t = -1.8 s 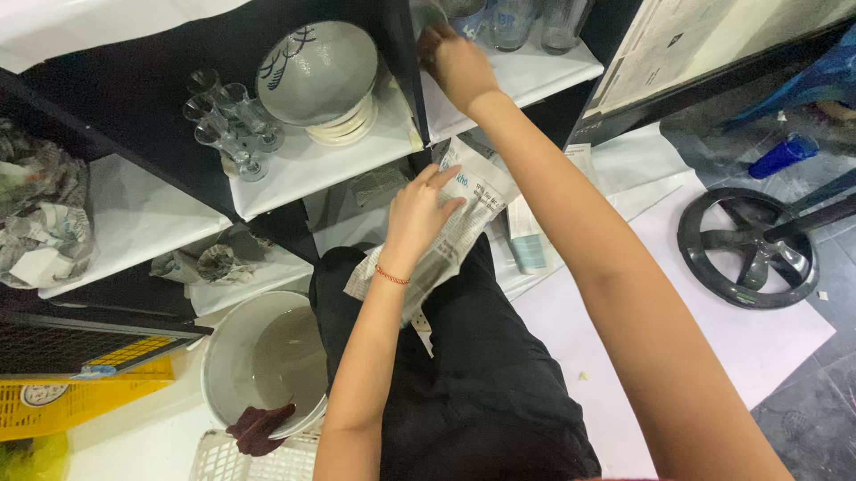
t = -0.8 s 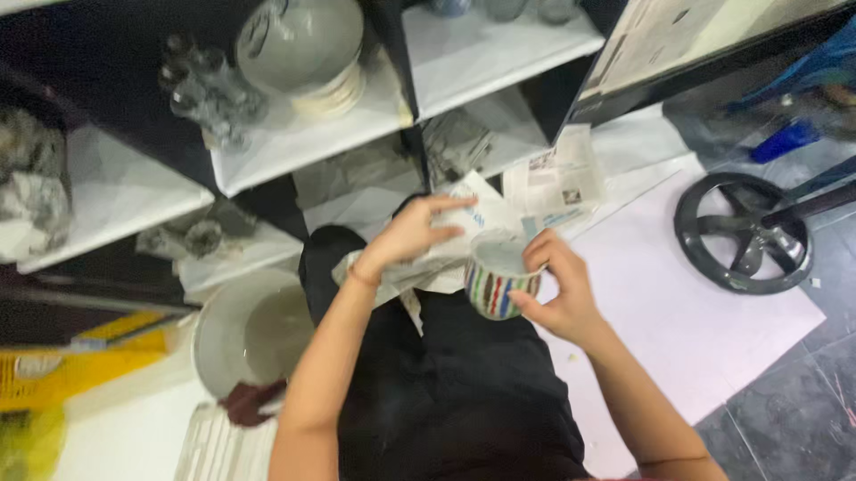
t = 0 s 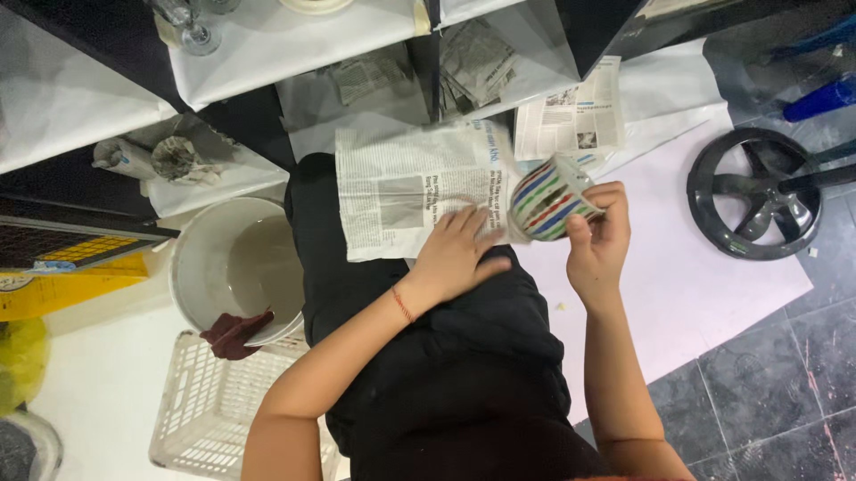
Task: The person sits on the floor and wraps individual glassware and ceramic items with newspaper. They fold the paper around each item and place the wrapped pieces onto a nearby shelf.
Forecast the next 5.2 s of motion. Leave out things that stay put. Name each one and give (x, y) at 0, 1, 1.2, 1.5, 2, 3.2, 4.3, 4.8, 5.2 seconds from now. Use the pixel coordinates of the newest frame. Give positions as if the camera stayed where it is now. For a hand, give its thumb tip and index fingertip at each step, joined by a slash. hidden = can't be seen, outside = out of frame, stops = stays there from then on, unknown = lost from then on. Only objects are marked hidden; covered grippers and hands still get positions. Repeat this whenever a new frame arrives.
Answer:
striped ceramic cup: (551, 199) (497, 242) (502, 241) (503, 235) (500, 232) (483, 230) (507, 224) (500, 231) (488, 242)
newspaper sheet with red and yellow print: (421, 190) (415, 215) (421, 209) (418, 207) (413, 222) (423, 248) (433, 221) (440, 244) (428, 253)
left hand: (502, 264)/(495, 226) (461, 271)/(479, 253) (476, 258)/(512, 235) (475, 251)/(509, 220) (461, 264)/(513, 245) (454, 248)/(481, 204) (439, 211)/(409, 130) (426, 246)/(409, 203) (463, 268)/(491, 222)
right hand: (571, 215)/(580, 211) (509, 215)/(502, 209) (511, 207)/(507, 212) (518, 212)/(517, 201) (498, 220)/(490, 219) (481, 255)/(493, 205) (506, 251)/(516, 199) (496, 261)/(508, 207) (479, 269)/(485, 230)

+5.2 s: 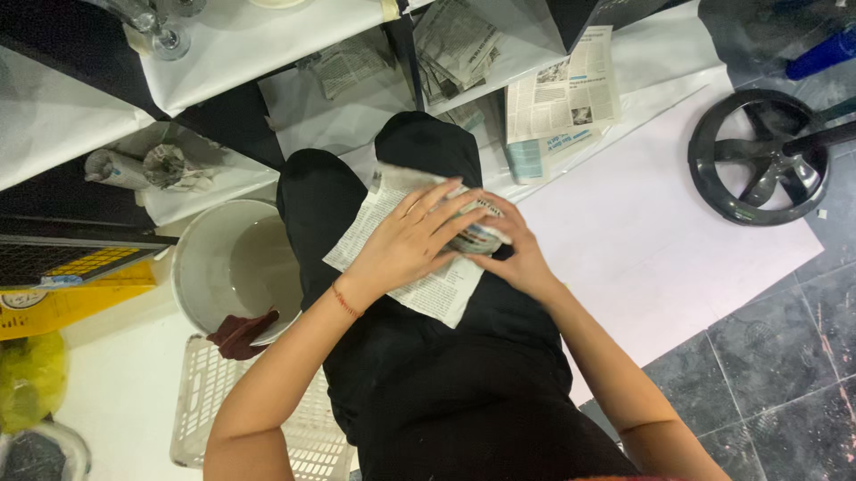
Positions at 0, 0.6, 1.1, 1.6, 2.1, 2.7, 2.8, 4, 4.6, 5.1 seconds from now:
newspaper sheet with red and yellow print: (417, 247) (419, 237) (422, 235) (433, 225) (440, 213) (438, 231) (439, 233) (498, 276) (490, 260) (485, 262)
left hand: (453, 260)/(477, 212) (449, 243)/(481, 213) (447, 258)/(459, 235) (453, 258)/(492, 201) (451, 234)/(483, 203) (453, 271)/(479, 213) (451, 275)/(479, 220) (470, 319)/(463, 290) (495, 334)/(472, 293) (468, 289)/(470, 276)
right hand: (471, 260)/(474, 221) (473, 254)/(485, 210) (457, 271)/(484, 218) (469, 265)/(490, 212) (474, 262)/(473, 238) (469, 282)/(465, 264) (474, 268)/(476, 239) (482, 255)/(504, 233) (473, 261)/(512, 229) (454, 284)/(496, 231)

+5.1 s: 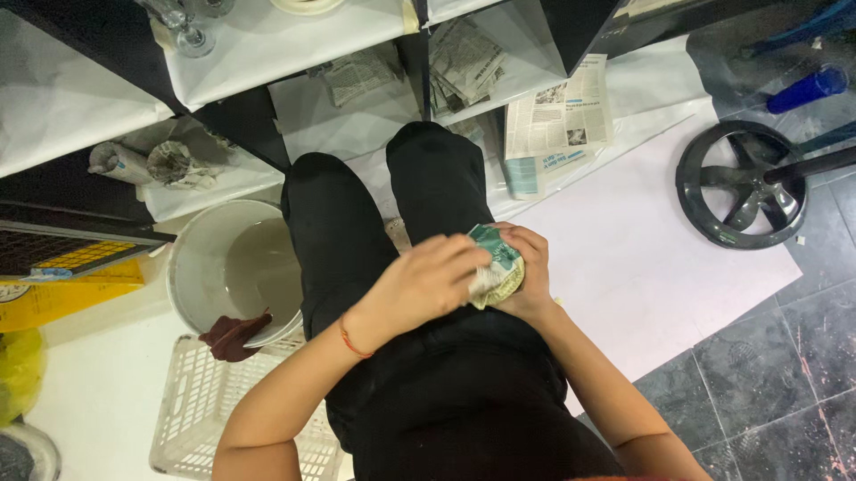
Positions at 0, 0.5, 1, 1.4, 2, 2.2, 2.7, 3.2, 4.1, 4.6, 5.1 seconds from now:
newspaper sheet with red and yellow print: (494, 267) (490, 267) (498, 261) (494, 255) (367, 230) (290, 226) (240, 266) (207, 227) (173, 173) (183, 176) (183, 176)
left hand: (477, 292)/(480, 279) (470, 285)/(470, 281) (490, 280)/(480, 260) (517, 288)/(499, 258) (383, 270)/(301, 210) (319, 253)/(267, 220) (262, 288)/(212, 261) (216, 253)/(188, 224) (186, 202)/(178, 201) (195, 204)/(193, 202) (274, 196)/(279, 171)
right hand: (460, 288)/(505, 237) (464, 284)/(499, 241) (464, 281)/(505, 233) (474, 266)/(502, 231) (356, 273)/(374, 190) (277, 268)/(285, 187) (261, 300)/(220, 238) (219, 257)/(192, 207) (153, 189)/(161, 169) (173, 192)/(188, 141) (266, 190)/(236, 168)

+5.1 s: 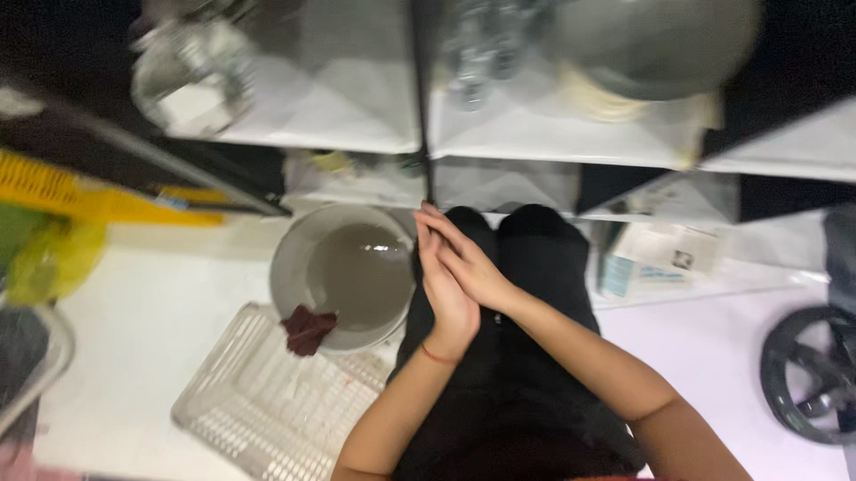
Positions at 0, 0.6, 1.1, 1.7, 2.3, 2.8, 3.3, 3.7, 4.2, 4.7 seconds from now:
newspaper sheet with blue headline: hidden hidden (674, 216) (741, 234) (834, 351) (766, 383) (648, 377) (659, 321) (789, 224) (790, 213)
left hand: (426, 245)/(435, 216) (812, 334)/(788, 256) (681, 301)/(679, 245) (719, 255)/(699, 209) (767, 385)/(801, 340) (742, 358)/(746, 343) (714, 361)/(748, 314) (632, 285)/(592, 229) (832, 226)/(794, 207) (802, 208)/(761, 165)
right hand: (437, 249)/(417, 216) (799, 287)/(813, 255) (661, 222)/(686, 204) (753, 266)/(717, 277) (845, 386)/(782, 357) (822, 422)/(802, 428) (715, 360)/(725, 354) (750, 285)/(783, 270) outside outside

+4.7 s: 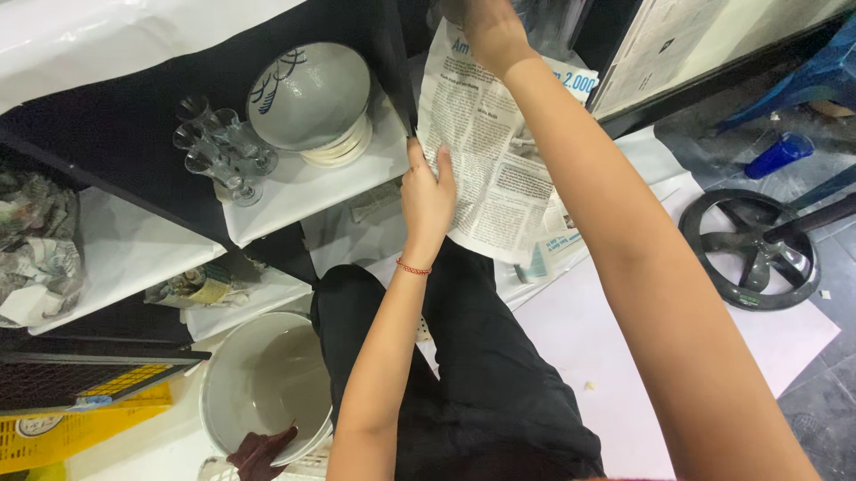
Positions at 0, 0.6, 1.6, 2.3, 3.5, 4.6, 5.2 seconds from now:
newspaper sheet with blue headline: (492, 147) (505, 150) (507, 142) (553, 214) (476, 332) (467, 321) (468, 291)
clear drinking glass: (448, 12) (444, 27) (462, 24) (547, 81) (552, 222) (424, 311) (414, 286)
left hand: (446, 147)/(416, 134) (442, 145)/(451, 138) (475, 79)/(426, 49) (486, 141)/(437, 104) (426, 308)/(406, 282) (419, 285)/(424, 273) (425, 266)/(402, 242)
right hand: (473, 26)/(466, 21) (443, 23)/(449, 16) (477, 17)/(467, 7) (556, 99)/(570, 105) (555, 232)/(556, 233) (449, 369)/(440, 344) (523, 277)/(523, 271)

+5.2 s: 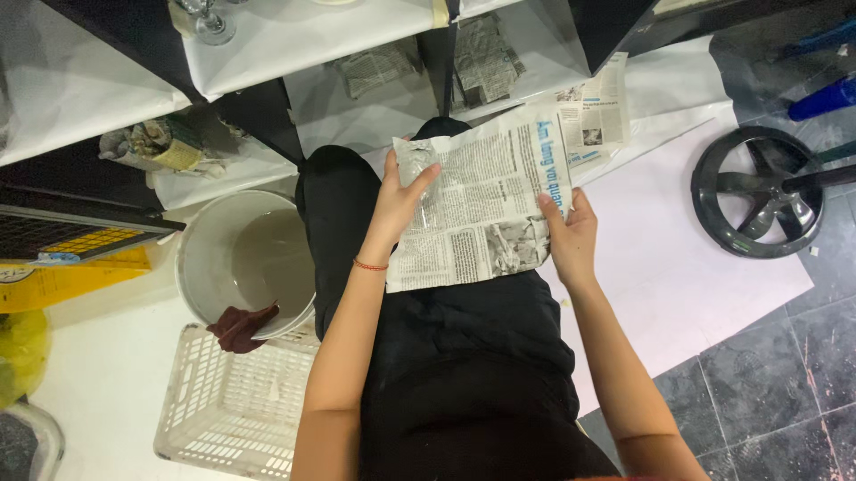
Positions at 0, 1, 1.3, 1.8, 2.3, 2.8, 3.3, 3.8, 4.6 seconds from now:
newspaper sheet with blue headline: (479, 203) (439, 225) (440, 222) (425, 220) (434, 214) (447, 212) (452, 214) (438, 208) (472, 192)
left hand: (435, 168)/(411, 138) (464, 206)/(495, 166) (464, 202)/(496, 156) (443, 210)/(451, 152) (442, 219)/(459, 172) (450, 217)/(472, 167) (447, 233)/(475, 189) (431, 245)/(373, 208) (449, 257)/(464, 230)
right hand: (543, 195)/(542, 189) (488, 193)/(482, 149) (479, 193)/(483, 143) (470, 218)/(471, 171) (493, 219)/(494, 176) (480, 223)/(484, 170) (477, 247)/(491, 190) (475, 255)/(490, 212) (524, 262)/(510, 207)

